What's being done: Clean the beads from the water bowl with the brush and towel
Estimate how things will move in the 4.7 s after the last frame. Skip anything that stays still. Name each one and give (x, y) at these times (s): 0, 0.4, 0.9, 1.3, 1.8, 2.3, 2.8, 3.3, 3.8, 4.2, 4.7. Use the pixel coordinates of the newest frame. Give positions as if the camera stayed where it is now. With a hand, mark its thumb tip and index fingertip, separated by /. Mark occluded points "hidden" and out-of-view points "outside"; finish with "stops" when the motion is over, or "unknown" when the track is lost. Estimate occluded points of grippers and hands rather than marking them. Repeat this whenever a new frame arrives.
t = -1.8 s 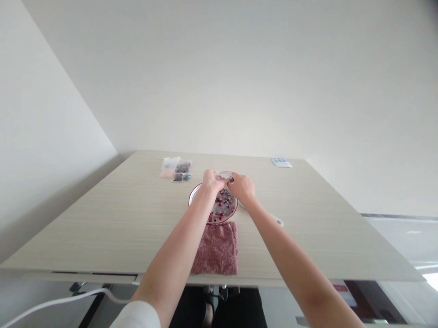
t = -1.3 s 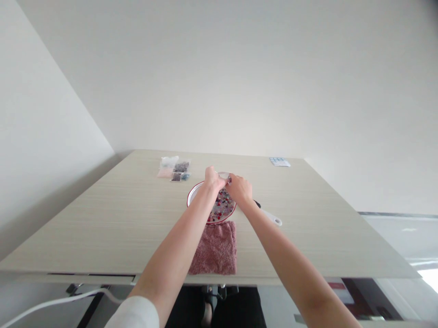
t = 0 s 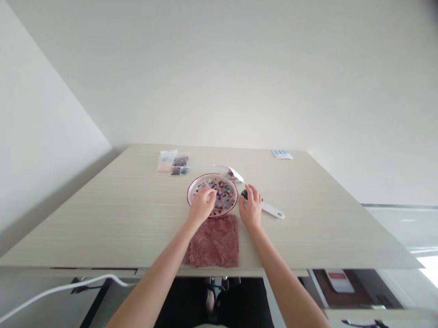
white brush with dark bristles: (263, 205) (263, 205) (263, 205) (263, 205) (263, 205) (263, 205) (263, 205) (261, 204) (254, 201) (241, 201) (215, 194)
left hand: (216, 192)/(220, 194) (219, 207)/(218, 211) (215, 207)/(218, 201) (216, 209)/(218, 199) (218, 209)/(216, 197) (214, 202)/(214, 201) (209, 186)/(212, 185) (208, 188)/(205, 188) (209, 188)/(209, 183) (203, 185)/(205, 178) (199, 183)/(206, 181)
right hand: (245, 196)/(245, 184) (251, 201)/(249, 192) (252, 199)/(253, 191) (259, 198)/(261, 193) (259, 198)/(260, 193) (256, 198)/(257, 193) (256, 199)/(257, 193) (255, 206)/(261, 191) (253, 205)/(259, 191) (242, 208)/(240, 194) (213, 198)/(215, 179)

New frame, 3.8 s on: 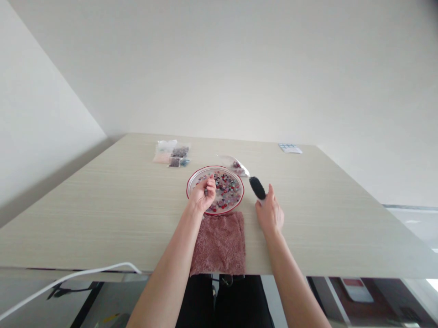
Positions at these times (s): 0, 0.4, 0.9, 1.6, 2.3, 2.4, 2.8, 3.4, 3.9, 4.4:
white brush with dark bristles: (262, 197) (248, 196) (218, 187) (201, 187) (205, 191) (207, 187) (225, 184) (217, 192) (214, 192) (209, 190)
left hand: (211, 181)/(211, 175) (204, 177)/(207, 169) (199, 175)/(208, 172) (188, 176)/(200, 170) (198, 174)/(207, 175) (200, 174)/(209, 173) (207, 178)/(208, 167) (208, 179)/(207, 167) (208, 175)/(213, 171) (204, 177)/(212, 171)
right hand: (261, 202)/(268, 185) (250, 204)/(247, 188) (216, 191)/(218, 170) (198, 191)/(202, 174) (205, 192)/(210, 176) (207, 189)/(212, 173) (223, 182)/(231, 169) (216, 193)/(222, 175) (212, 195)/(217, 176) (208, 196)/(210, 177)

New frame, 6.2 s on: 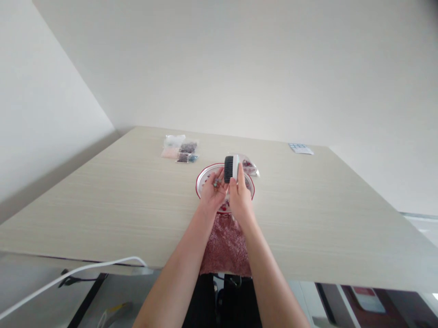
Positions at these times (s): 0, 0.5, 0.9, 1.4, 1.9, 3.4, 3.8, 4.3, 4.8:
white brush with dark bristles: (233, 178) (230, 188) (219, 191) (217, 192) (225, 184) (232, 187) (223, 190) (218, 189) (220, 187)
left hand: (217, 174)/(224, 167) (214, 174)/(219, 166) (217, 171)/(220, 173) (217, 171)/(220, 174) (218, 172)/(222, 172) (217, 178)/(214, 162) (210, 171)/(216, 163) (212, 171)/(219, 169) unknown
right hand: (233, 179)/(241, 164) (230, 186)/(235, 170) (220, 190)/(225, 174) (218, 192)/(223, 175) (221, 190)/(229, 174) (232, 189)/(241, 174) (224, 192)/(230, 174) (218, 193)/(222, 174) (220, 193)/(223, 175)

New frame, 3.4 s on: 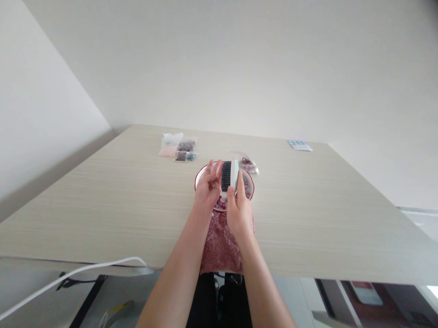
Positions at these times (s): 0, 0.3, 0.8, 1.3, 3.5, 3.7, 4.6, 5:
white brush with dark bristles: (232, 186) (222, 189) (217, 188) (219, 186) (272, 203) (273, 203) stops
pink towel: (222, 243) (222, 243) (222, 243) (222, 243) (222, 243) (222, 243) (231, 245) (230, 244)
left hand: (216, 176)/(212, 161) (209, 169)/(215, 161) (211, 170)/(218, 168) unknown
right hand: (232, 187)/(241, 172) (223, 190)/(230, 172) (217, 192)/(221, 173) (219, 192)/(222, 173) (269, 208)/(274, 198) (269, 212)/(266, 212) (244, 223)/(236, 215) unknown

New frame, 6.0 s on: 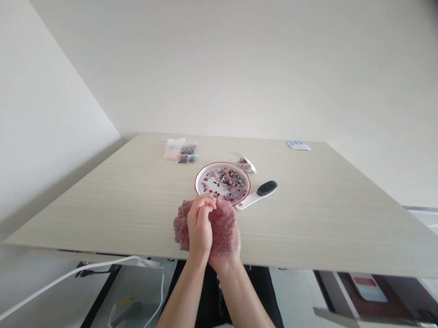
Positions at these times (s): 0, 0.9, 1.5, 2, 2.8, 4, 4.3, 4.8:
pink towel: (217, 226) (216, 216) (215, 209) (214, 199) (220, 206) (225, 204) (227, 200) (224, 196)
left hand: (208, 207)/(214, 210) (191, 209)/(188, 199) (192, 201)/(196, 192) (206, 202)/(218, 195) (212, 194)/(215, 189) (205, 201)/(208, 195) (218, 210)/(222, 198) (216, 198)/(219, 188)

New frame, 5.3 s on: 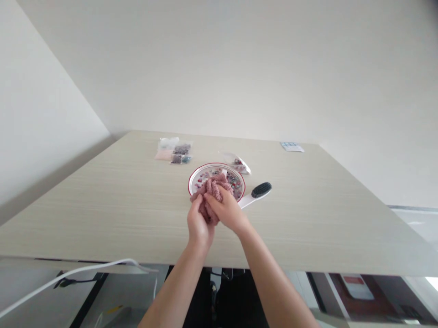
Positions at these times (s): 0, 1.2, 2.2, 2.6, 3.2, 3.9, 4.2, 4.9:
pink towel: (214, 198) (224, 203) (225, 208) (227, 192) (224, 194) (226, 199) (225, 198) (229, 198)
handful of beads: hidden (218, 203) hidden hidden hidden (224, 196) (225, 196) hidden
left hand: (204, 196)/(207, 187) (209, 196)/(218, 187) (211, 198)/(220, 193) (217, 196)/(225, 191) (213, 193)/(221, 185) (210, 188)/(217, 182) (204, 197)/(203, 182) (215, 192)/(220, 185)
right hand: (210, 190)/(208, 192) (229, 196)/(227, 196) (230, 199)/(228, 202) (222, 196)/(219, 201) (237, 182)/(229, 183) (242, 191)/(227, 181) (244, 192)/(229, 181) unknown

